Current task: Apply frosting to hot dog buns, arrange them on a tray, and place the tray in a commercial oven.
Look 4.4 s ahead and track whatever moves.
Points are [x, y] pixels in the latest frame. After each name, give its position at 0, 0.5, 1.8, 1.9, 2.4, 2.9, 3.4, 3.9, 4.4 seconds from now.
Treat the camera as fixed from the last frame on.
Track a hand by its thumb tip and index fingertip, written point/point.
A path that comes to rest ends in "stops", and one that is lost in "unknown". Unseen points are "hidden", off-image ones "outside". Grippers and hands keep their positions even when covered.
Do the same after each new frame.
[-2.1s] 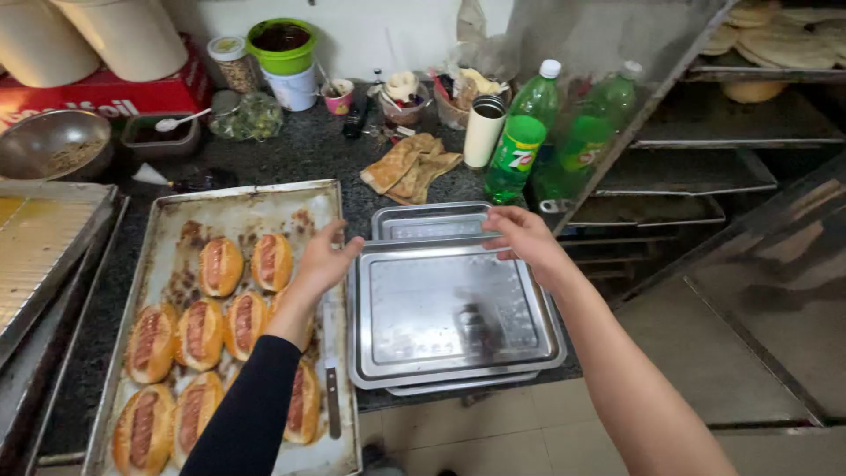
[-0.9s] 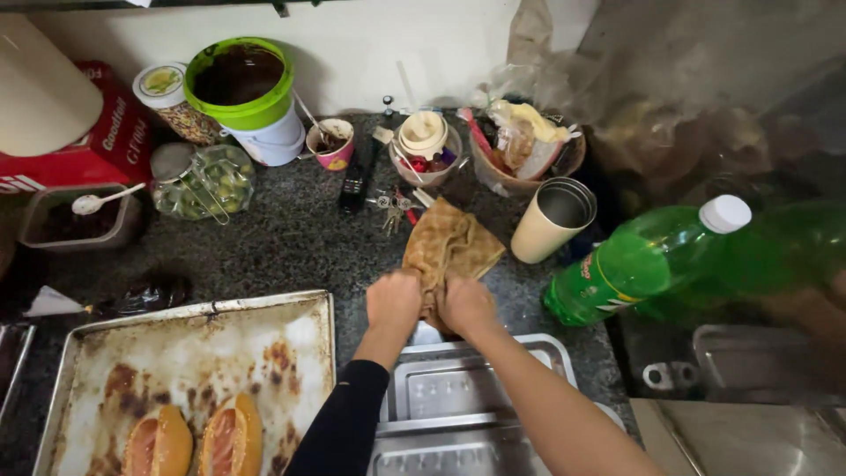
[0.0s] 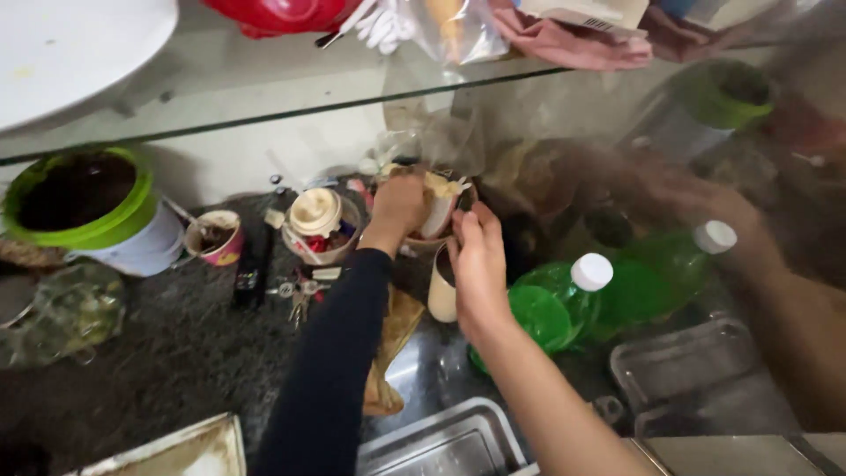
piping bag of cream frosting: [436, 182] [434, 177] outside outside outside outside outside outside hidden
left hand: [429, 192]/[427, 175] [424, 182]/[424, 182] outside outside unknown
right hand: [472, 214]/[469, 203] [490, 213]/[482, 200] outside outside outside outside unknown

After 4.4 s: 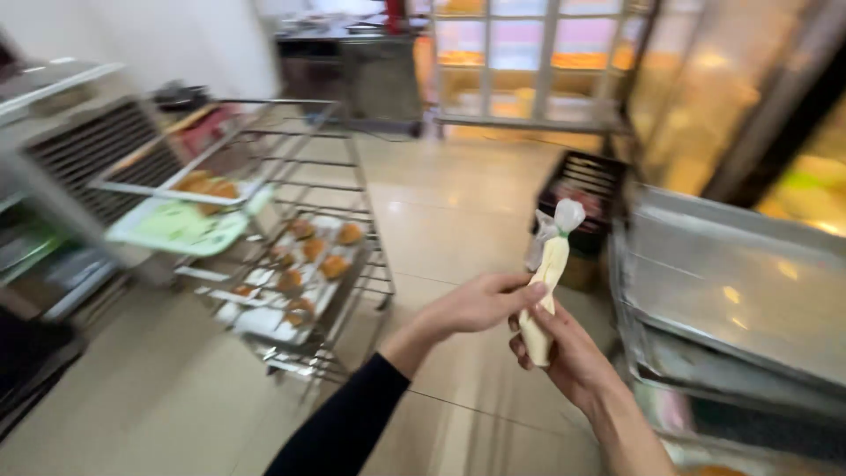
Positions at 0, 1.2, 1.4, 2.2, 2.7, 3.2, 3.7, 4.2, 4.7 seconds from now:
piping bag of cream frosting: [546, 280] [304, 159] [305, 166] [583, 293] outside outside outside outside outside
hot dog bun with sausage: [219, 193] [221, 177] [217, 172] [440, 205] outside outside outside outside outside
left hand: [541, 287]/[536, 309] [234, 194]/[226, 163] [234, 194]/[225, 155] [454, 242]/[468, 148] outside outside outside outside outside
right hand: [536, 306]/[519, 311] [292, 162]/[295, 162] [292, 169]/[295, 168] [562, 294]/[565, 282] outside outside outside outside outside

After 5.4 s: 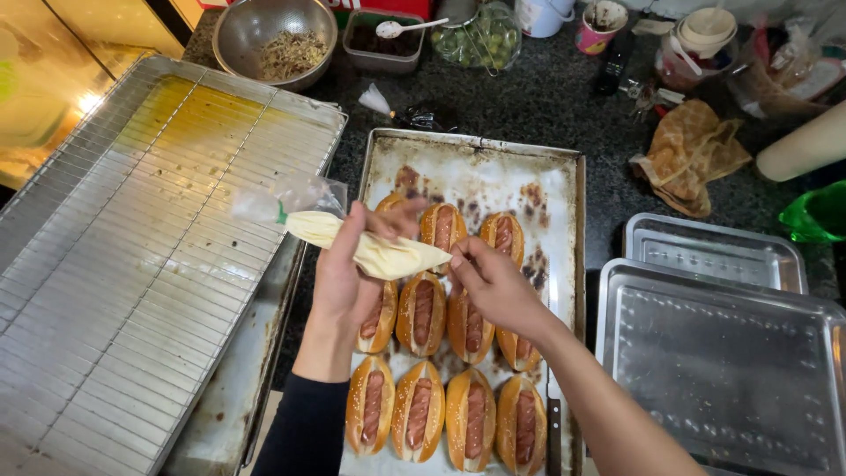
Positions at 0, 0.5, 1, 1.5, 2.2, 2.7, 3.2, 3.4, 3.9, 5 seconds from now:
piping bag of cream frosting: [368, 245] [307, 189] [336, 189] [313, 195] [321, 238] [345, 210] [385, 213] [356, 213] [359, 236] [446, 219]
left hand: [355, 201]/[381, 243] [330, 155]/[345, 206] [366, 161]/[377, 196] [339, 167]/[355, 204] [352, 209]/[359, 247] [369, 180]/[392, 214] [417, 185]/[431, 225] [377, 184]/[401, 218] [385, 208]/[407, 241] [470, 189]/[486, 224]
right hand: [450, 259]/[450, 270] [477, 231]/[469, 234] [488, 225]/[481, 231] [490, 225]/[482, 229] [488, 220]/[479, 224] [505, 223]/[497, 229] [523, 229]/[514, 233] [523, 230]/[515, 234] [524, 234]/[516, 239] [579, 246]/[569, 250]

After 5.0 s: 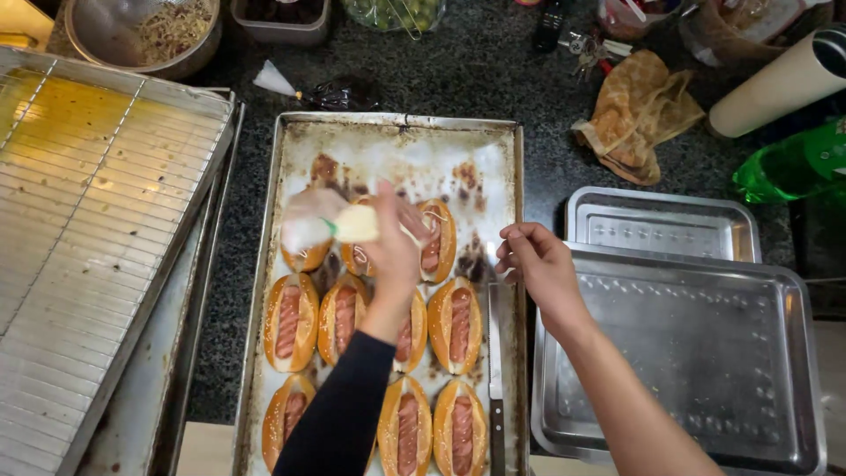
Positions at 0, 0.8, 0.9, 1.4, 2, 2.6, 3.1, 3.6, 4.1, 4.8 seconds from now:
piping bag of cream frosting: [357, 223] [337, 266] [352, 277] [163, 325] [154, 338] [179, 382] [118, 402] [250, 336] [228, 363] [234, 408]
left hand: [380, 187]/[403, 224] [376, 235]/[397, 266] [382, 244]/[401, 281] [177, 277]/[225, 314] [191, 294]/[229, 324] [218, 339]/[245, 368] [137, 352]/[195, 376] [279, 298]/[305, 328] [258, 320]/[299, 342] [256, 357]/[300, 384]
right hand: [513, 234]/[504, 238] [496, 239]/[488, 243] [490, 239]/[481, 242] [424, 246]/[417, 251] [373, 257]/[367, 261] [348, 267]/[340, 272] [367, 272]/[359, 278] [414, 269]/[406, 275] [412, 273]/[404, 279] [418, 281]/[411, 287]

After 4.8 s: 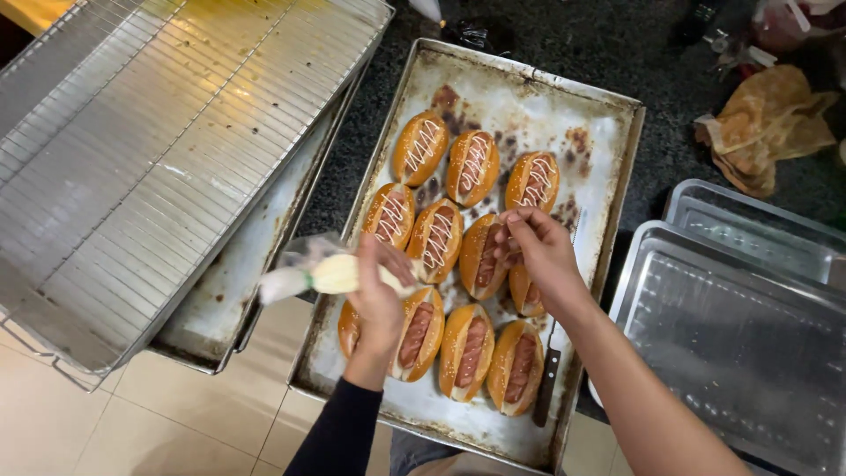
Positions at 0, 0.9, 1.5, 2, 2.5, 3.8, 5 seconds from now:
piping bag of cream frosting: [336, 274] [422, 237] [412, 278] [408, 304] [515, 268] [501, 321] [290, 337]
left hand: [364, 237]/[393, 273] [461, 210]/[480, 240] [446, 245]/[466, 280] [434, 266]/[462, 298] [550, 239]/[565, 271] [535, 295]/[548, 328] [321, 305]/[352, 333]
right hand: [513, 219]/[501, 224] [589, 235]/[575, 239] [581, 239]/[568, 243] [594, 247]/[581, 252] [646, 254]/[630, 260] [648, 264]/[630, 268] [484, 283]/[474, 290]

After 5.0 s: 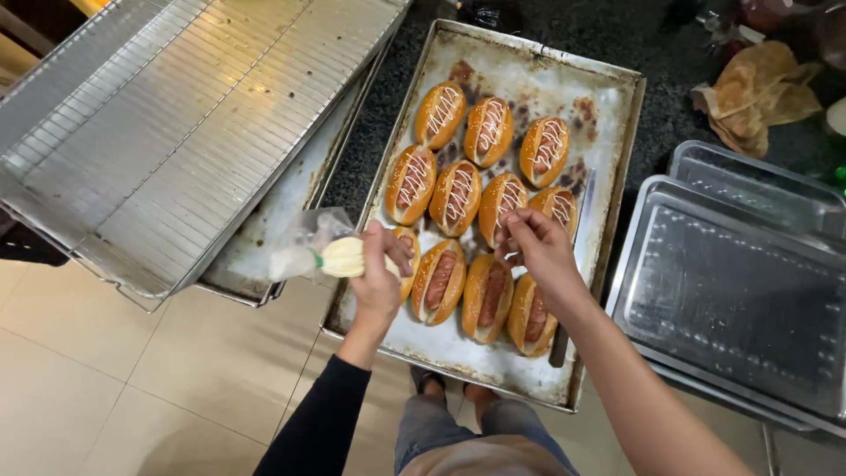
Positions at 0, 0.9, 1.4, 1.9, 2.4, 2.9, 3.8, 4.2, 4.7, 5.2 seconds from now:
piping bag of cream frosting: [342, 257] [294, 278] [314, 309] [261, 279] [375, 218] [493, 187] [767, 26] stops
shiny steel tray: [740, 297] [740, 297] [740, 297] [740, 297] [740, 297] [740, 297] [740, 297] [740, 297] [748, 305] [768, 295]
left hand: [371, 227]/[395, 258] [318, 245]/[349, 276] [343, 280]/[364, 309] [239, 243]/[282, 267] [317, 161]/[346, 212] [532, 146]/[539, 208] [818, 19]/[807, 19] [744, 116]/[726, 106] [668, 235]/[650, 181] [710, 175]/[704, 138]
right hand: [512, 217]/[502, 226] [472, 218]/[464, 226] [460, 224]/[450, 229] [458, 231]/[451, 234] [484, 245]/[479, 235] [571, 247]/[565, 259] outside outside outside outside

